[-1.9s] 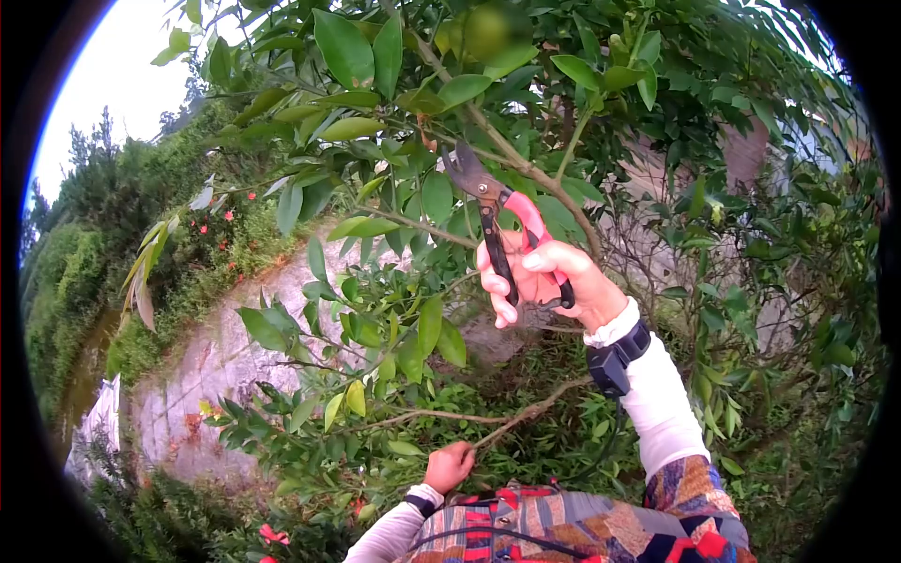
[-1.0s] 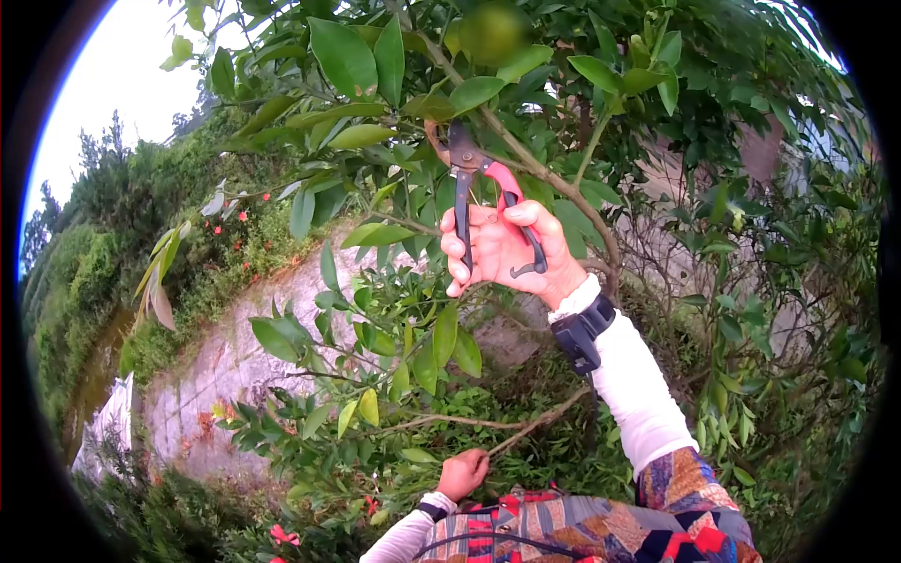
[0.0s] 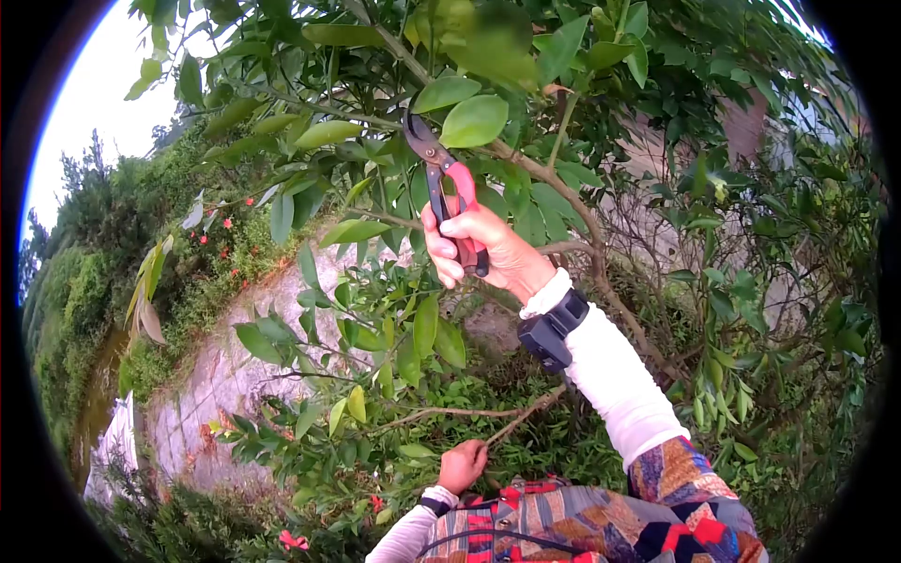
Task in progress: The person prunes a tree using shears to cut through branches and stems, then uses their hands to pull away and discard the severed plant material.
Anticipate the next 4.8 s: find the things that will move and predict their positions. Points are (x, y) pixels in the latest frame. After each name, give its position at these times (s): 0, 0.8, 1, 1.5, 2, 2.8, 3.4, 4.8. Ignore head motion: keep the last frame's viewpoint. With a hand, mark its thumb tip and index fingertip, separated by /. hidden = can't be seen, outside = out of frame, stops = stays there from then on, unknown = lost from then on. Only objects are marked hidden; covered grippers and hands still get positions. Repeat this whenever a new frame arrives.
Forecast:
red and black pruning shears: (445, 176) (532, 220) (545, 223) (598, 220) (578, 205) (584, 202) (616, 218) (613, 197)
right hand: (447, 219)/(431, 222) (545, 281)/(503, 257) (555, 288)/(519, 258) (598, 255)/(599, 229) (596, 232)/(615, 196) (596, 229)/(609, 209) (614, 249)/(611, 228) (610, 233)/(593, 223)

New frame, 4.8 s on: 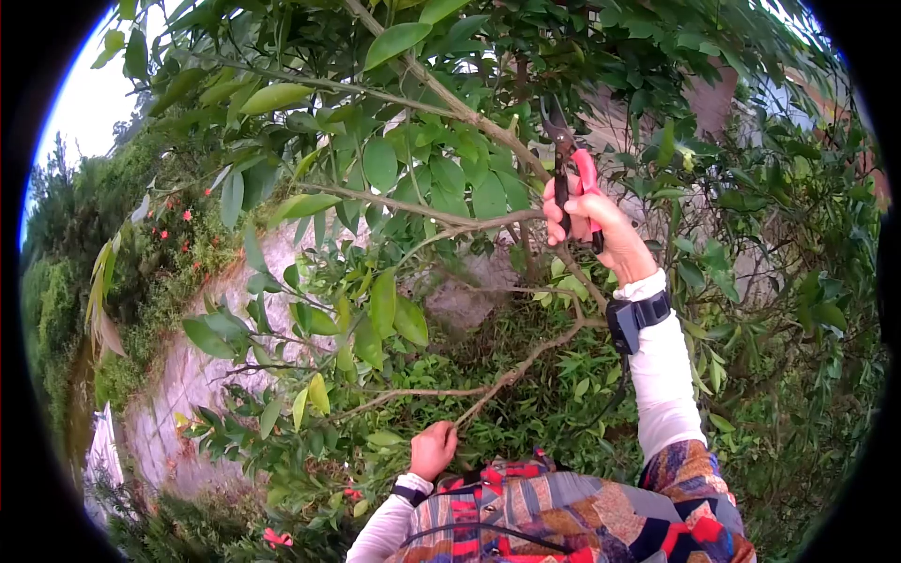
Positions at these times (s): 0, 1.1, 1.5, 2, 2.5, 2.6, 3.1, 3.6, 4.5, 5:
red and black pruning shears: (572, 162) (533, 268) (517, 259) (515, 251) (511, 251) (512, 253) (461, 321) (484, 322) (479, 240) (451, 227)
right hand: (568, 199)/(550, 190) (522, 282)/(518, 263) (498, 262)/(514, 246) (496, 252)/(516, 239) (493, 248)/(501, 247) (494, 250)/(501, 249) (474, 334)/(478, 310) (493, 346)/(492, 316) (500, 278)/(505, 241) (471, 259)/(484, 233)

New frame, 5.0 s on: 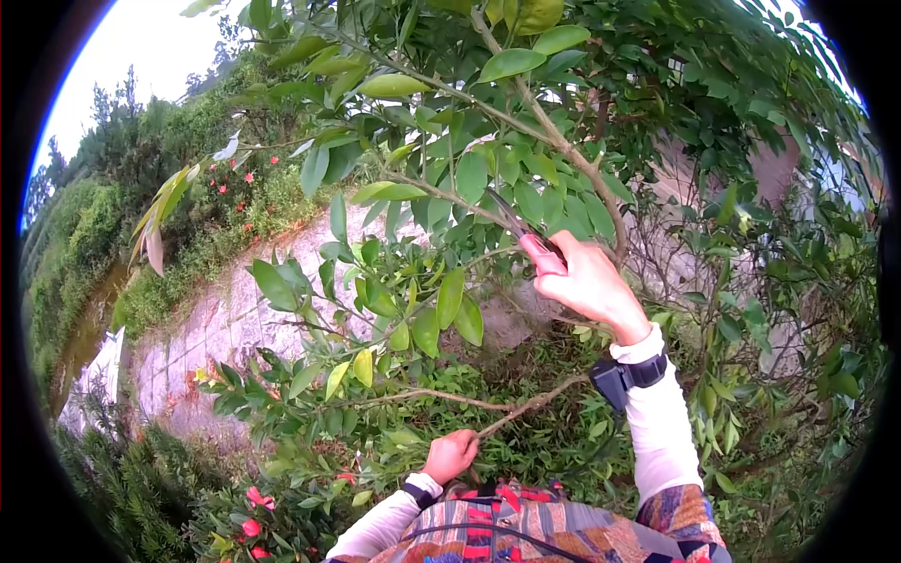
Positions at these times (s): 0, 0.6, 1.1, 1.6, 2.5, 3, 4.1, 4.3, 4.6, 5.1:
red and black pruning shears: (529, 241) (490, 213) (485, 206) (477, 206) (480, 207) (486, 187) (502, 188) (502, 199) (505, 262) (478, 378)
right hand: (542, 273)/(556, 253) (514, 233)/(536, 222) (502, 226)/(524, 219) (497, 223)/(518, 214) (499, 226)/(519, 215) (497, 204)/(515, 211) (518, 220)/(516, 218) (522, 233)/(508, 223) (508, 295)/(499, 281) (470, 396)/(460, 393)

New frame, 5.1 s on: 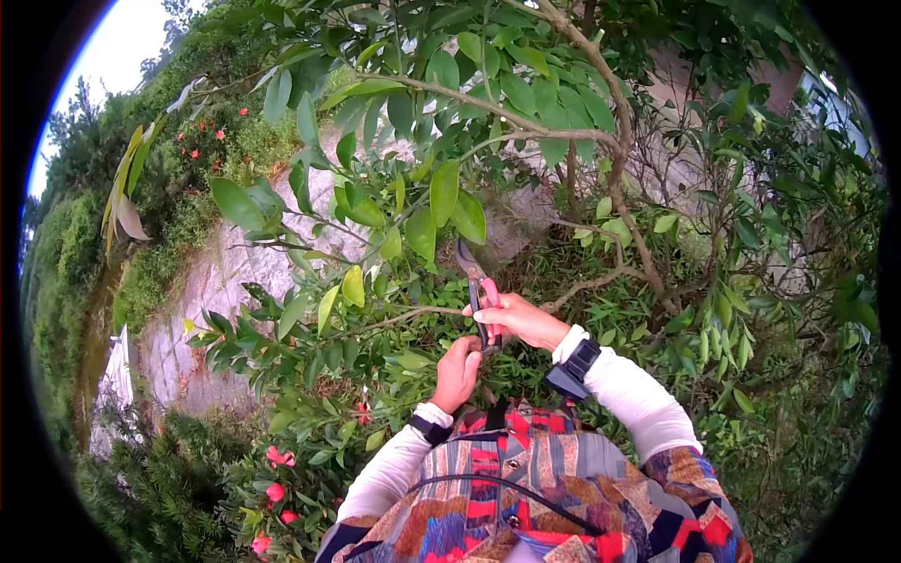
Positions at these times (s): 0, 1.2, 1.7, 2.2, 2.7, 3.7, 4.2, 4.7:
red and black pruning shears: (481, 289) (457, 327) (453, 336) (446, 333) (447, 334) (462, 328) (488, 313) (506, 68)
left hand: (478, 348)/(476, 338) (472, 347)/(465, 346) (467, 349)/(462, 339) (467, 346)/(459, 350) (464, 345)/(461, 342) (472, 347)/(466, 343) (476, 350)/(475, 336) (478, 351)/(483, 352)
right hand: (475, 309)/(465, 308) (466, 346)/(465, 331) (467, 349)/(479, 341) (462, 345)/(476, 345) (459, 344)/(474, 360) (482, 349)/(462, 335) (511, 349)/(490, 325) (525, 117)/(529, 91)

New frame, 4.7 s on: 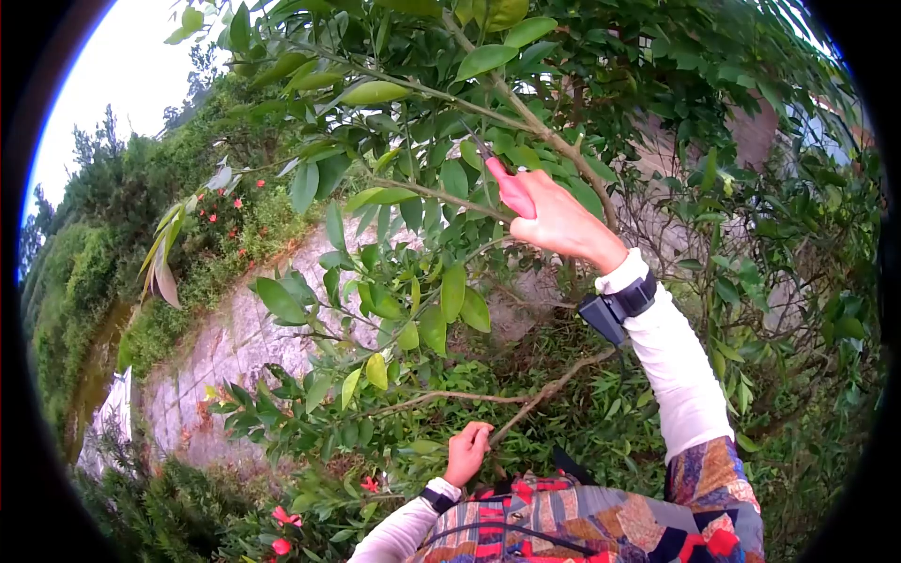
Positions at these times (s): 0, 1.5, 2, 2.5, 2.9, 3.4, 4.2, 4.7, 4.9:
red and black pruning shears: (501, 177) (496, 227) (545, 268) (479, 311) (495, 277) (453, 198) (460, 270) (489, 355) (508, 349)
right hand: (518, 221)/(522, 196) (507, 267)/(503, 238) (527, 294)/(536, 264) (488, 327)/(489, 302) (497, 293)/(501, 273) (456, 217)/(456, 202) (473, 282)/(475, 268) (506, 362)/(505, 352) (531, 360)/(531, 350)

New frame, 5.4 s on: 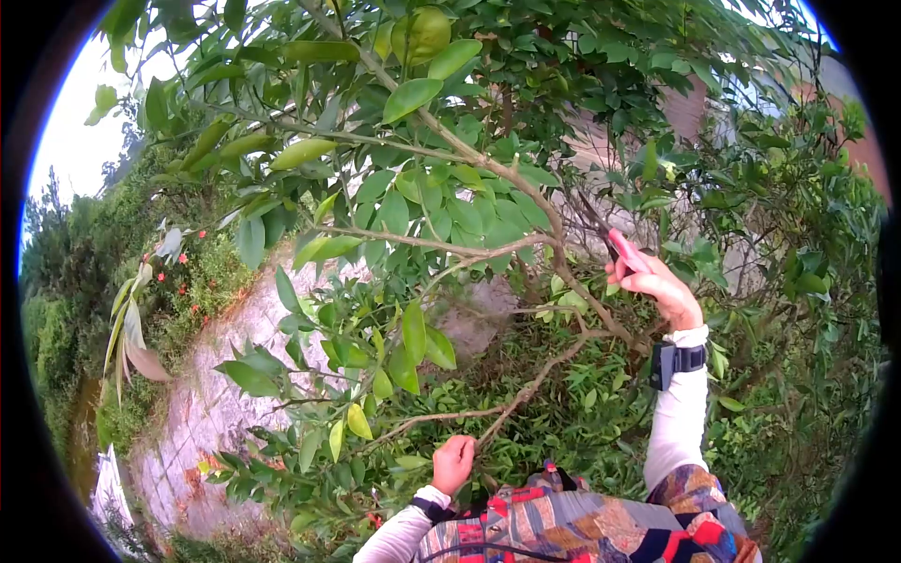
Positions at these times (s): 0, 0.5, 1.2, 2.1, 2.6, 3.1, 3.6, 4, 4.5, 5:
red and black pruning shears: (615, 245) (538, 150) (507, 157) (506, 158) (500, 150) (498, 161) (503, 162) (509, 164) (510, 161) (520, 155)
right hand: (626, 282)/(604, 251) (533, 150)/(539, 161) (504, 153)/(501, 160) (500, 158)/(504, 164) (499, 154)/(497, 159) (494, 164)/(497, 170) (499, 164)/(504, 172) (503, 167)/(507, 174) (508, 160)/(510, 166) (520, 168)/(510, 168)

